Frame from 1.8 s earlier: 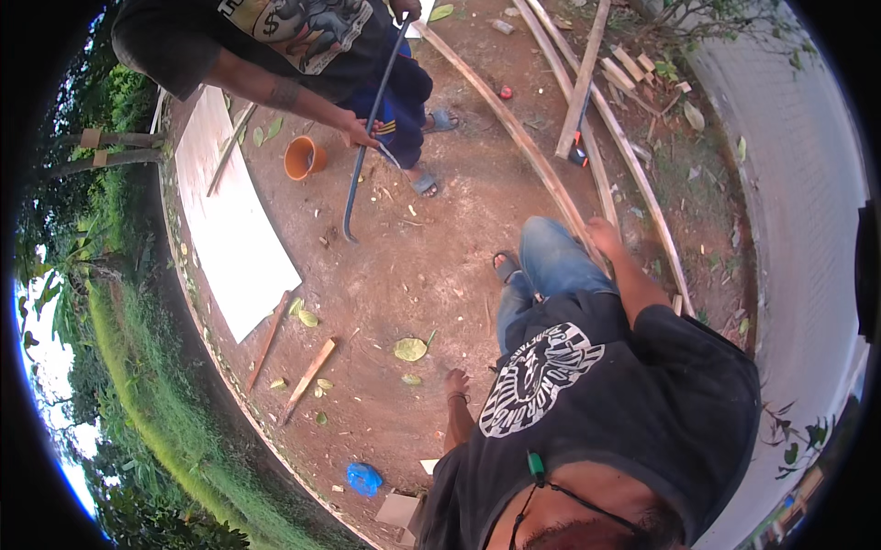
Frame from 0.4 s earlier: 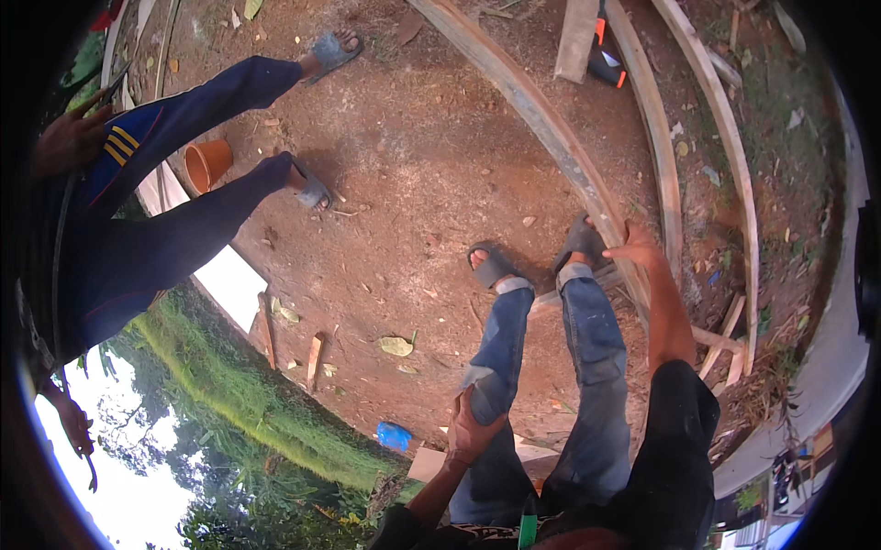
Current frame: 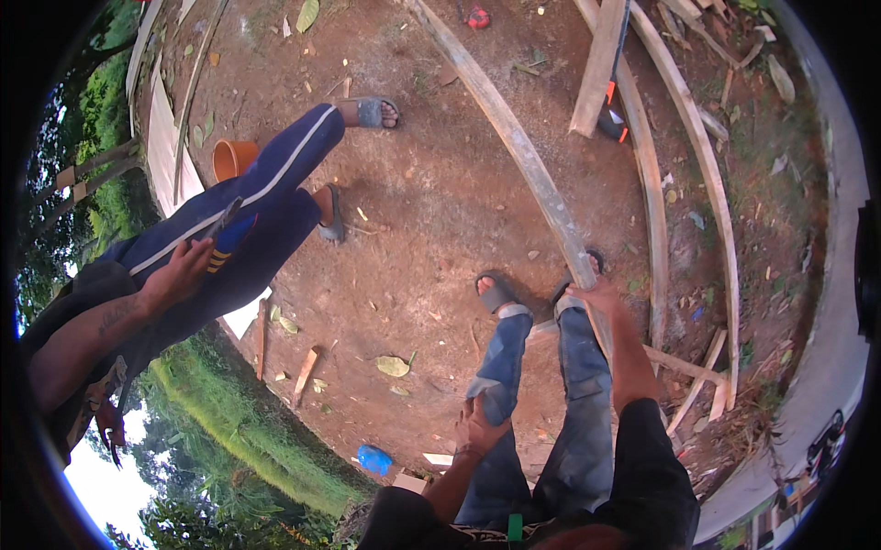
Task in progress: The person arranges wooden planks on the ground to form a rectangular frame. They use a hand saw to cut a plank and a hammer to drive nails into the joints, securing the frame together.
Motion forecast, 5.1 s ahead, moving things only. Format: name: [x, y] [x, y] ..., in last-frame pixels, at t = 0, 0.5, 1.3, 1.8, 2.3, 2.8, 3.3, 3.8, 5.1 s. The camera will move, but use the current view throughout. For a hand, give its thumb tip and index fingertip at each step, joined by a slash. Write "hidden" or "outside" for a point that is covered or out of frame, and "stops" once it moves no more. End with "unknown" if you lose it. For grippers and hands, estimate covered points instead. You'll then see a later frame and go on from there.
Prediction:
long pale wooden beam: [540, 181] [539, 186] [529, 203] [518, 204] [513, 208] [520, 223] [533, 225] [532, 228] [515, 239]
left hand: [508, 421]/[481, 391] [509, 419]/[482, 391] [508, 420]/[483, 391] [508, 423]/[485, 394] [503, 425]/[479, 395] [494, 431]/[474, 400] [489, 422]/[470, 392] [484, 424]/[468, 394] [476, 417]/[459, 386]
right hand: [569, 291]/[581, 279] [568, 305]/[587, 291] [566, 298]/[596, 264] [561, 294]/[580, 276] [554, 290]/[573, 271] [556, 270]/[563, 260] [563, 264]/[567, 256] [563, 269]/[570, 259] [538, 279]/[544, 268]

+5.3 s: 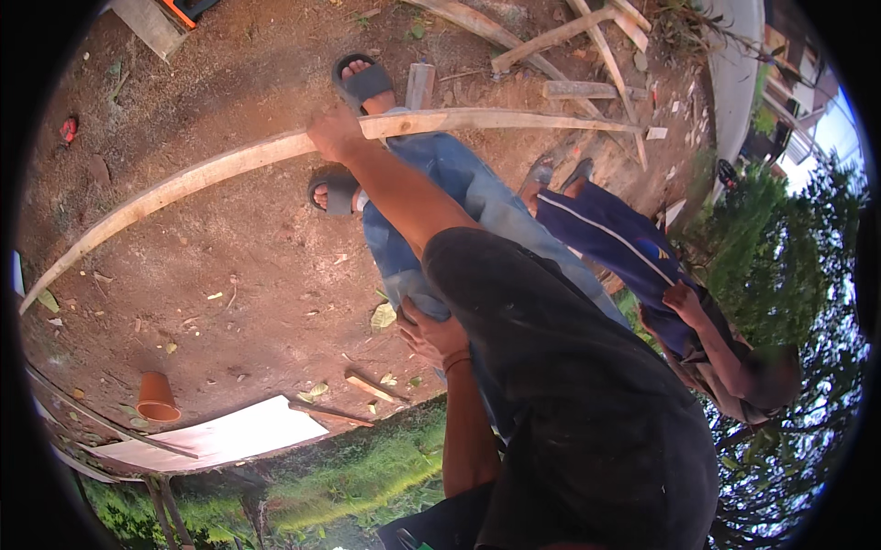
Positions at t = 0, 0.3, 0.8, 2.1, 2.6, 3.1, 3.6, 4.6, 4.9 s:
long pale wooden beam: [268, 151] [273, 156] [278, 153] [266, 165] [264, 168] [244, 174] [290, 164] stops
left hand: [453, 295]/[403, 296] [459, 301]/[413, 298] [474, 294]/[424, 296] [459, 303]/[410, 299] [463, 303]/[417, 299] [461, 301]/[415, 300] [427, 333]/[400, 325] [336, 459]/[324, 442] outside
right hand: [327, 142]/[321, 126] [323, 142]/[320, 131] [324, 150]/[317, 130] [313, 161]/[306, 141] [319, 166]/[305, 135] [360, 178]/[339, 135] [489, 177]/[485, 146] [484, 335]/[479, 323] [467, 337]/[464, 328]

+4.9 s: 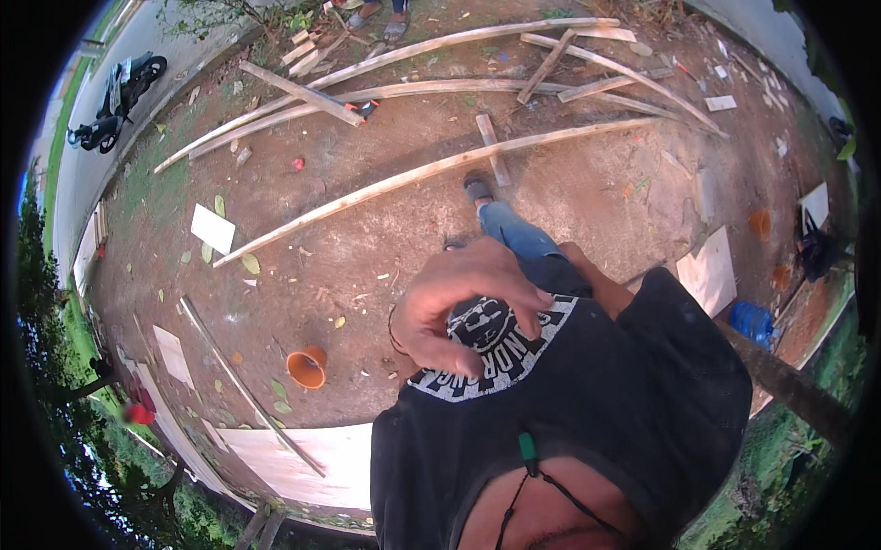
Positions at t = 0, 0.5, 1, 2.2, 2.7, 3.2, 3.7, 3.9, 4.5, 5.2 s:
left hand: [449, 365]/[517, 301] outside/[582, 539] [285, 499]/[389, 495] [451, 296]/[453, 310] [446, 299]/[444, 310] [443, 308]/[444, 315] [428, 290]/[431, 295] [421, 263]/[426, 270] [394, 249]/[390, 247] [287, 196]/[290, 199]
right hand: [547, 249]/[549, 251] [541, 239]/[543, 233] [540, 239]/[543, 233] [542, 229]/[542, 225] [537, 238]/[539, 233] [532, 246]/[534, 238] [536, 240]/[537, 243] [532, 213]/[534, 214] [440, 124]/[441, 125] [345, 110]/[350, 112]

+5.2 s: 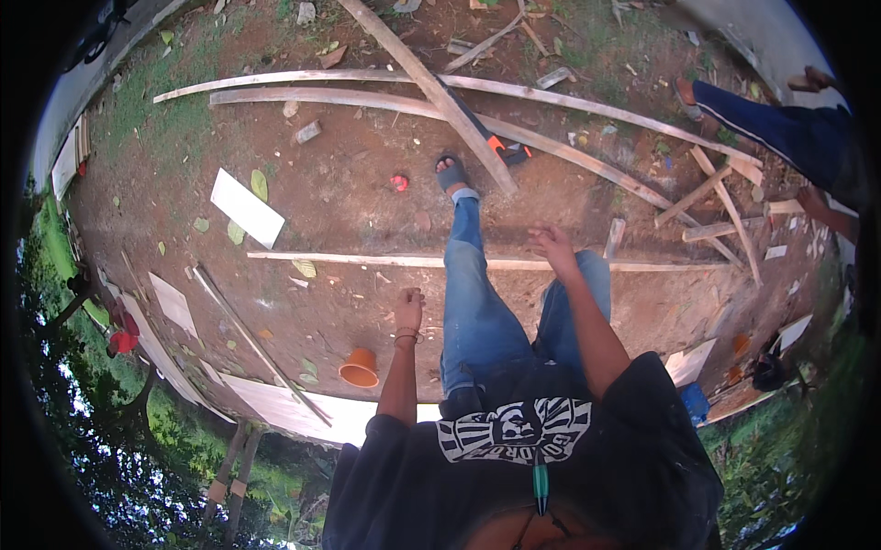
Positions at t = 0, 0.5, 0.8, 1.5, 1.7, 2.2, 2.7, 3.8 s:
long weathered wooden beam: [537, 140] [537, 140] [537, 140] [537, 140] [537, 140] [537, 140] [502, 136] [503, 211]
short flat wooden plank: [429, 85] [429, 85] [469, 128] [460, 115] [508, 106] [476, 42] stops
orange-handled hand saw: [505, 150] [505, 150] [500, 153] [508, 150] [541, 104] [555, 73] stops
left hand: [424, 294]/[421, 290] [487, 179]/[476, 180] [486, 155]/[478, 162] [493, 151]/[489, 155] [537, 126]/[531, 127] [514, 178]/[507, 171] [487, 193]/[482, 189] [378, 177]/[383, 178]
right hand: [538, 233]/[536, 224] [514, 165]/[519, 163] [500, 167]/[505, 159] [510, 148]/[517, 154] [551, 100]/[558, 101] [521, 140]/[524, 125] [524, 144]/[521, 130] [519, 228]/[508, 212]

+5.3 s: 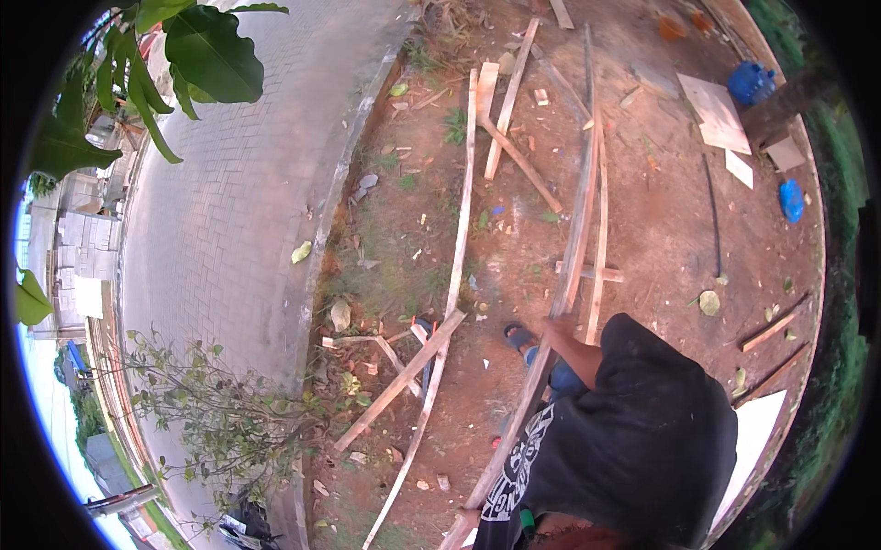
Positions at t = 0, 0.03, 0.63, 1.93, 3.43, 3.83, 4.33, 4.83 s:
long weathered wooden beam: [537, 371] [537, 371] [564, 401] [676, 472] [642, 486] [638, 485] [627, 508] [614, 481]
left hand: [448, 476]/[459, 470] [448, 476]/[459, 470] [488, 524]/[495, 516] [656, 515]/[653, 510] [630, 516]/[631, 502] [621, 514]/[620, 501] [606, 530]/[613, 522] [588, 522]/[592, 516]
right hand: [543, 316]/[553, 322] [544, 316]/[554, 321] [564, 327]/[568, 331] [678, 311]/[673, 309] [649, 407]/[644, 406] [647, 409]/[643, 409] [637, 456]/[636, 456] [612, 468]/[615, 461]

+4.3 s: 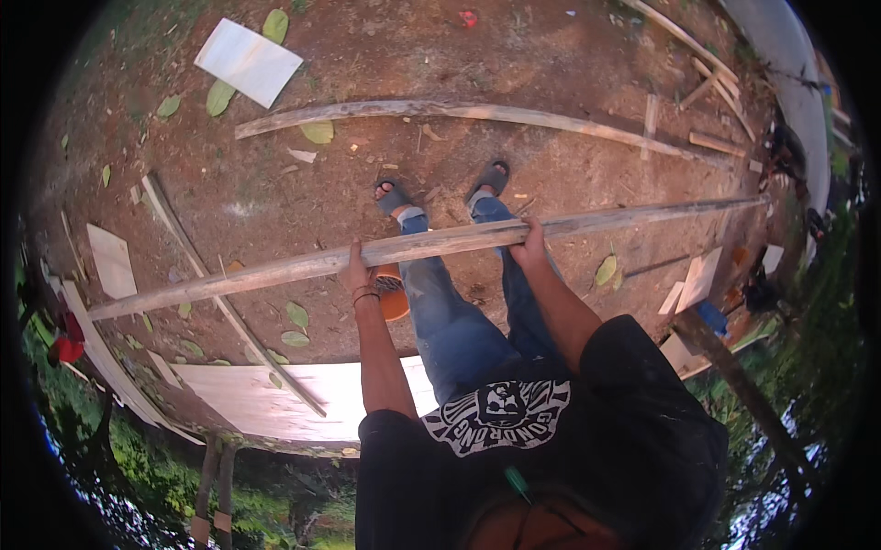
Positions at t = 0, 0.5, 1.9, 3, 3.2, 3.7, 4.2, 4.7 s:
long weathered wooden beam: [447, 241] [419, 214] [399, 164] [436, 150] stops
left hand: [349, 237]/[358, 246] [311, 212]/[315, 218] [316, 165]/[318, 173] [406, 187]/[412, 202] [394, 211]/[390, 203] [477, 302]/[472, 297] [468, 305]/[457, 298] [518, 367]/[513, 363]
right hand: [525, 216]/[515, 217] [455, 195]/[458, 197] [438, 146]/[438, 149] [529, 186]/[528, 180] [541, 196]/[539, 191] [588, 186]/[582, 180] [576, 219]/[571, 206] [612, 241]/[609, 233]

